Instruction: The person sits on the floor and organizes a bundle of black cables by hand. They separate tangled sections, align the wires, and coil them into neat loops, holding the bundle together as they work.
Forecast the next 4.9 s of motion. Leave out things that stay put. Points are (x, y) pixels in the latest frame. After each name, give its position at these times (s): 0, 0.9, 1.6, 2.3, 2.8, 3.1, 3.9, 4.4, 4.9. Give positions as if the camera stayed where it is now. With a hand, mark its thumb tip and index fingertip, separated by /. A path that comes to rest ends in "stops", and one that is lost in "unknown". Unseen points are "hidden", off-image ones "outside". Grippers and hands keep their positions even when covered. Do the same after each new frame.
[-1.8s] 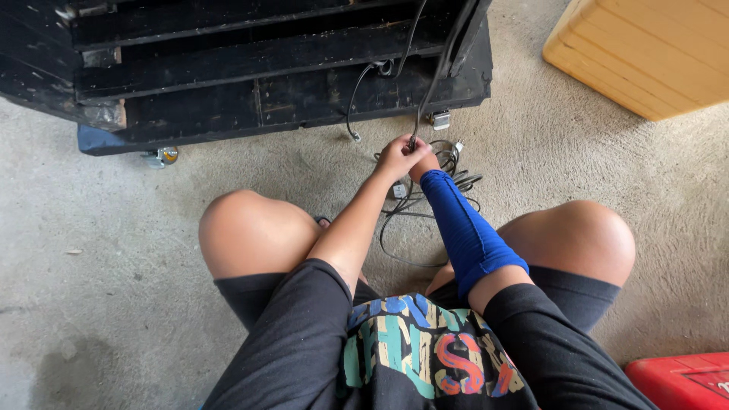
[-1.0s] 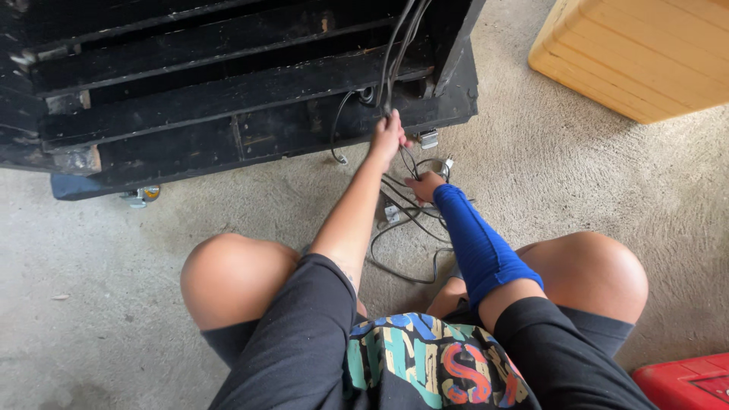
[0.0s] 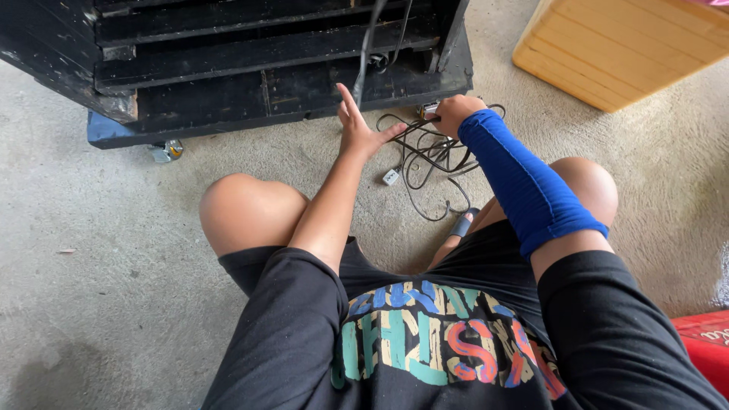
bundle of black cables: (412, 128) (430, 101) (351, 73) (398, 58) (388, 59) (389, 78) (404, 104) (425, 121) (440, 125)
left hand: (404, 124)/(341, 85) (402, 106)/(377, 111) (315, 77)/(283, 76) (340, 79)/(320, 96) (374, 66)/(377, 99) (377, 73)/(386, 109) (419, 118)/(403, 131) (412, 143)/(399, 143) (433, 144)/(418, 150)
right hand: (431, 120)/(442, 121) (462, 110)/(466, 92) (428, 73)/(439, 34) (468, 44)/(472, 63) (411, 87)/(419, 94) (388, 102)/(397, 102) (440, 53)/(433, 64) (461, 48)/(450, 76) (497, 30)/(485, 57)

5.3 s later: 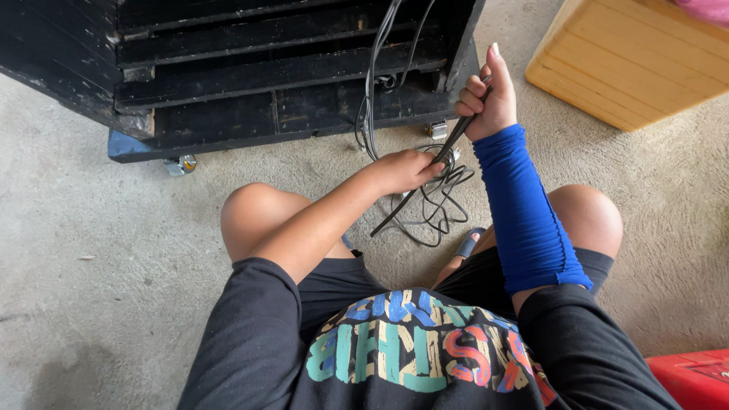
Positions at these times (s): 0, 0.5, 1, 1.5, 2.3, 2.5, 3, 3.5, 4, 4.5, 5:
bundle of black cables: (447, 150) (442, 145) (445, 155) (423, 109) (350, 75) (407, 124) (419, 165) (421, 176) (439, 159) (423, 133) (428, 146)
left hand: (442, 166)/(428, 174) (443, 160)/(429, 172) (443, 168)/(433, 188) (414, 122)/(405, 151) (351, 68)/(353, 102) (412, 124)/(400, 139) (425, 186)/(406, 189) (425, 197)/(405, 197) (425, 179)/(412, 180) (423, 149)/(405, 145) (418, 154)/(402, 160)
right hand: (499, 49)/(487, 73) (512, 43)/(491, 78) (486, 53)/(474, 94) (500, 63)/(468, 83) (422, 161)/(437, 162) (453, 146)/(472, 142) (452, 164)/(457, 92) (435, 184)/(445, 167) (470, 171)/(482, 170) (450, 123)/(468, 124) (442, 154)/(472, 137)

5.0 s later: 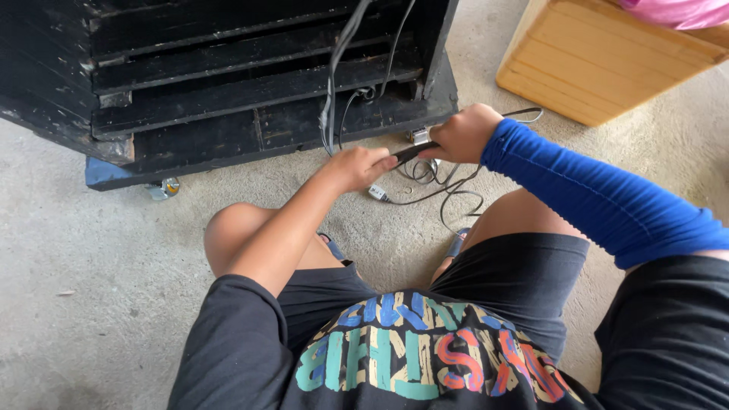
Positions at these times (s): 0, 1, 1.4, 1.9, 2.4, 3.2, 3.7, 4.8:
bundle of black cables: (407, 154) (375, 95) (387, 99) (395, 111) (397, 111) (348, 100) (292, 114) (296, 122)
left hand: (398, 162)/(383, 169) (366, 103)/(378, 117) (383, 112)/(384, 105) (393, 140)/(388, 118) (396, 134)/(386, 119) (359, 84)/(365, 95) (243, 60)/(268, 99) (240, 53)/(264, 86)
right hand: (421, 160)/(448, 142) (417, 75)/(408, 96) (414, 82)/(376, 81) (370, 95)/(368, 98) (373, 100)/(378, 101) (359, 117)/(379, 69) (356, 168)/(363, 168) (360, 207)/(360, 217)

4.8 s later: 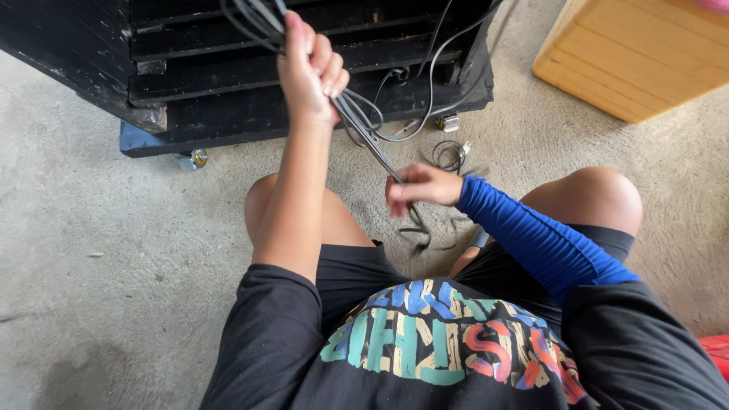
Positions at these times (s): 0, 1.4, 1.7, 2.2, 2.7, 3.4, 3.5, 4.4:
bundle of black cables: (336, 97) (430, 138) (433, 136) (430, 134) (415, 116) (398, 110) (399, 112) (391, 103)
left hand: (288, 18)/(308, 55) (464, 115)/(433, 143) (454, 112)/(435, 141) (461, 146)/(448, 139) (449, 118)/(430, 110) (414, 81)/(407, 99) (417, 81)/(408, 100) (399, 74)/(394, 90)
right hand: (393, 191)/(390, 201) (432, 193)/(457, 171) (441, 176)/(459, 147) (464, 134)/(466, 114) (468, 102)/(475, 90) (416, 136)/(421, 143) (410, 145)/(418, 148) (392, 159)/(397, 140)

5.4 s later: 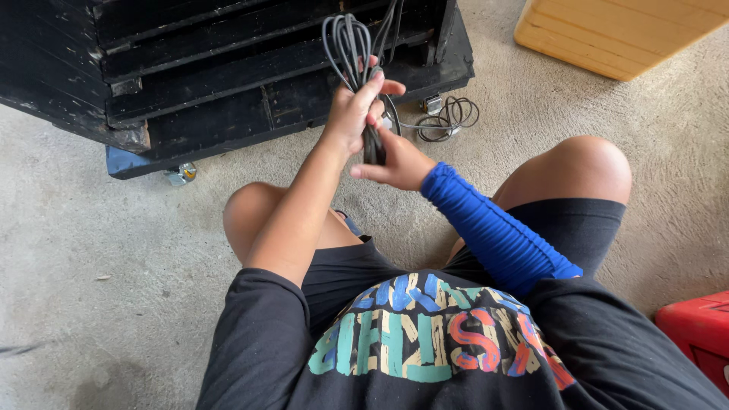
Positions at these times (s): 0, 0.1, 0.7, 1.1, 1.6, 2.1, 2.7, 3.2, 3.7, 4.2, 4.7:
bundle of black cables: (364, 93) (365, 102) (374, 122) (383, 135) (404, 155) (365, 135) (365, 110) (374, 119) (355, 134) (385, 137) (383, 159)
left hand: (380, 76)/(379, 64) (384, 84)/(388, 69) (403, 108)/(391, 130) (399, 94)/(390, 144) (434, 161)/(405, 174) (402, 135)/(372, 148) (381, 77)/(369, 113) (386, 105)/(380, 129) (365, 119)/(350, 141) (404, 143)/(393, 158) (413, 158)/(398, 174)
right hand: (357, 170)/(368, 141) (374, 156)/(385, 132) (443, 109)/(463, 117) (437, 91)/(451, 93) (431, 122)/(432, 105) (444, 145)/(450, 139) (418, 84)/(412, 101) (380, 140)/(385, 130) (391, 123)/(386, 122) (401, 79)/(425, 101) (386, 140)/(407, 121)

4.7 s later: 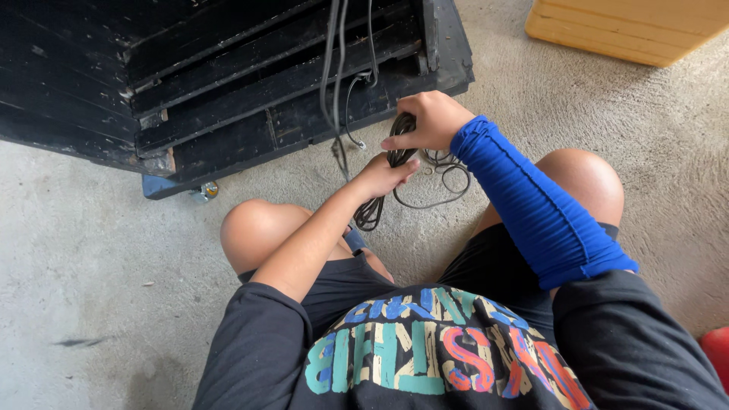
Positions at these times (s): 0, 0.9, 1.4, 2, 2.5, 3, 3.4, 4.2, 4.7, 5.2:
bundle of black cables: (390, 165) (297, 100) (359, 140) (374, 154) (379, 161) (391, 148) (387, 164) (387, 111) (395, 100) (382, 133)
left hand: (422, 162)/(408, 178) (317, 55)/(302, 93) (385, 122)/(369, 148) (403, 152)/(401, 159) (398, 173)/(400, 174) (392, 180)/(379, 176) (373, 181)/(372, 174) (376, 126)/(366, 112) (387, 103)/(380, 91) (376, 78)/(376, 107)
right hand: (387, 147)/(410, 126) (380, 232)/(381, 221) (390, 180)/(405, 163) (399, 168)/(417, 150) (405, 161)/(410, 107) (405, 164)/(389, 114) (385, 195)/(375, 172) (385, 144)/(399, 154) (396, 139)/(417, 149) (382, 159)/(396, 171)

